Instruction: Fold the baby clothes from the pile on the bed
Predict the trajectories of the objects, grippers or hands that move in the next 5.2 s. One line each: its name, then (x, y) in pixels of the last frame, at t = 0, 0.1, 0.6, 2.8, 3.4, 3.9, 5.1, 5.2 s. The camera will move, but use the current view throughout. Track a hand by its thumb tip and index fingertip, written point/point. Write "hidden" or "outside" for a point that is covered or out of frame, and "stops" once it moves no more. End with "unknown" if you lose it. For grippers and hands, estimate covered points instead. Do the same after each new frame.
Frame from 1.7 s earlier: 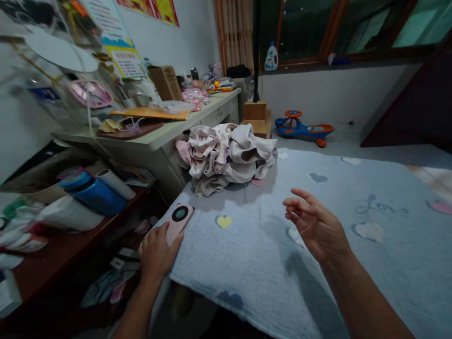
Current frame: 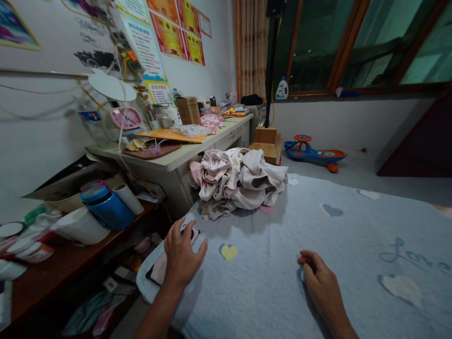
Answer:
light grey ribbed long-sleeve baby shirt: (260, 179) (260, 179) (260, 179) (294, 268) (282, 277) (302, 277) (319, 278) (320, 257)
left hand: (202, 238)/(196, 222) (210, 227)/(205, 212) (220, 171)/(220, 166) (270, 258)/(270, 239) (233, 269)/(252, 245) (244, 253)/(241, 257) (264, 207)/(262, 212) (262, 197)/(261, 189)
right hand: (305, 264)/(301, 256) (304, 263)/(301, 256) (304, 261)/(299, 257) (352, 285)/(335, 274) (337, 318)/(314, 283) (394, 329)/(371, 306) (394, 251)/(393, 260) (396, 222)/(394, 224)

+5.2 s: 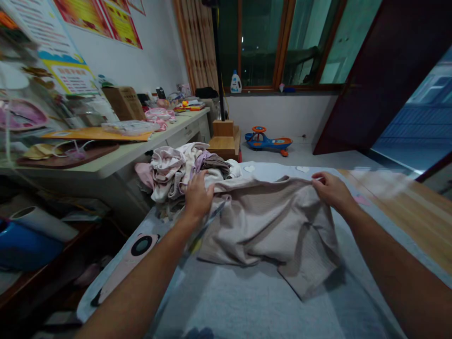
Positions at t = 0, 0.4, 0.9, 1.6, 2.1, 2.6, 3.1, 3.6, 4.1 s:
light grey ribbed long-sleeve baby shirt: (267, 224) (256, 224) (254, 228) (264, 252) (262, 254) (265, 259) (264, 256) (264, 251) (261, 248)
left hand: (215, 186)/(213, 179) (219, 236)/(217, 230) (217, 234)/(217, 224) (208, 215)/(211, 199) (194, 221)/(199, 217) (231, 218)/(233, 220) (233, 200)/(232, 198) (232, 198)/(233, 196) (238, 197)/(233, 190)
right hand: (308, 184)/(308, 186) (286, 249)/(293, 263) (294, 231)/(291, 224) (300, 264)/(301, 248) (284, 272)/(280, 257) (312, 215)/(307, 212) (294, 206)/(296, 208) (285, 203)/(282, 194) (264, 212)/(264, 202)

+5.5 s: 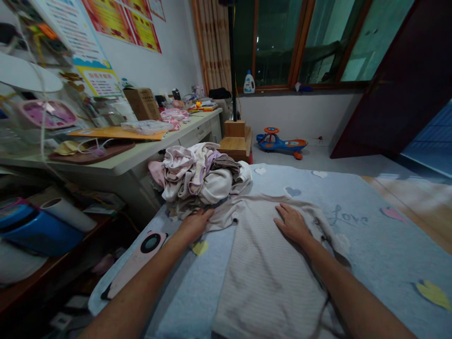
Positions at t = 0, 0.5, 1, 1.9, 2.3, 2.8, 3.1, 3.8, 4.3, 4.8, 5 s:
light grey ribbed long-sleeve baby shirt: (272, 262) (272, 267) (270, 261) (274, 232) (274, 232) (274, 232) (274, 232) (274, 232) (274, 232) (277, 256) (276, 263)
left hand: (207, 222)/(213, 212) (213, 213)/(216, 199) (204, 203)/(205, 201) (215, 231)/(216, 216) (216, 233)/(217, 217) (217, 232)/(216, 216) (217, 233)/(217, 216) (216, 233)/(215, 218) (216, 233)/(217, 217) (204, 220)/(208, 210) (198, 211)/(206, 209)
right hand: (277, 219)/(277, 208) (303, 225)/(299, 217) (288, 226)/(287, 219) (209, 200)/(202, 197) (207, 197)/(207, 185) (200, 203)/(200, 208) (193, 207)/(194, 210) (181, 201)/(186, 194) (237, 214)/(232, 206) (260, 290)/(251, 255) outside/(233, 288)

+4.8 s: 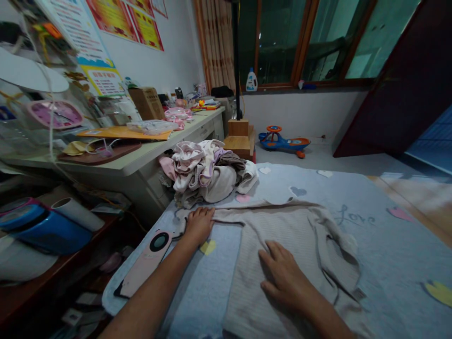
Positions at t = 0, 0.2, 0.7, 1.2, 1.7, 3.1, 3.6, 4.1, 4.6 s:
light grey ribbed long-sleeve baby shirt: (286, 256) (285, 263) (278, 262) (275, 268) (278, 267) (281, 277) (275, 270) (274, 263) (273, 263)
left hand: (210, 220)/(214, 209) (205, 211)/(212, 209) (207, 211)/(215, 201) (239, 273)/(235, 248) (232, 260)/(234, 255) (218, 292)/(231, 275) (245, 199)/(248, 197) (244, 195)/(245, 194) (272, 221)/(270, 209)
right hand: (269, 289)/(259, 255) outside/(242, 287) (272, 331)/(260, 283) (351, 267)/(353, 271) (394, 221)/(380, 214) (358, 309)/(336, 281) (301, 208)/(300, 205) (304, 198)/(301, 197) (274, 216)/(275, 205)

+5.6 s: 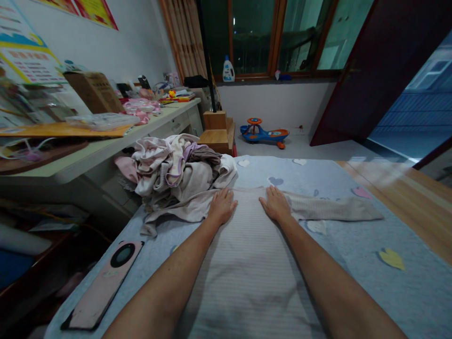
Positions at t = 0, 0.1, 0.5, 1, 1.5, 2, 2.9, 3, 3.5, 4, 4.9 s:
left hand: (236, 202)/(233, 193) (236, 206)/(235, 197) (231, 228)/(229, 211) (239, 258)/(240, 234) (240, 277)/(248, 257) (227, 307)/(232, 267) (238, 300)/(236, 264) (228, 291)/(225, 261) (232, 237)/(233, 225) (235, 211)/(232, 200) (237, 204)/(234, 193)
right hand: (261, 198)/(268, 189) (261, 202)/(265, 191) (264, 218)/(267, 205) (258, 239)/(258, 222) (258, 257)/(251, 241) (282, 280)/(282, 254) (284, 296)/(288, 269) (290, 292)/(292, 267) (274, 230)/(275, 218) (260, 207)/(260, 197) (256, 201)/(262, 192)

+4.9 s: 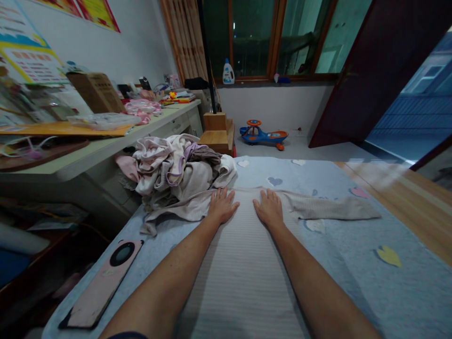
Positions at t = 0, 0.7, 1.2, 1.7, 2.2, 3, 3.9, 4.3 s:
left hand: (237, 203)/(234, 193) (220, 220)/(223, 205) (228, 235)/(226, 217) (226, 248)/(225, 228) (172, 223)/(164, 207) (177, 202)/(180, 198) (203, 271)/(202, 250) (199, 287)/(198, 264)
right hand: (255, 200)/(262, 192) (268, 207)/(267, 199) (272, 219)/(277, 207) (250, 233)/(250, 217) (251, 233)/(251, 218) (257, 229)/(259, 216) (251, 218)/(257, 206) (252, 207)/(254, 197)

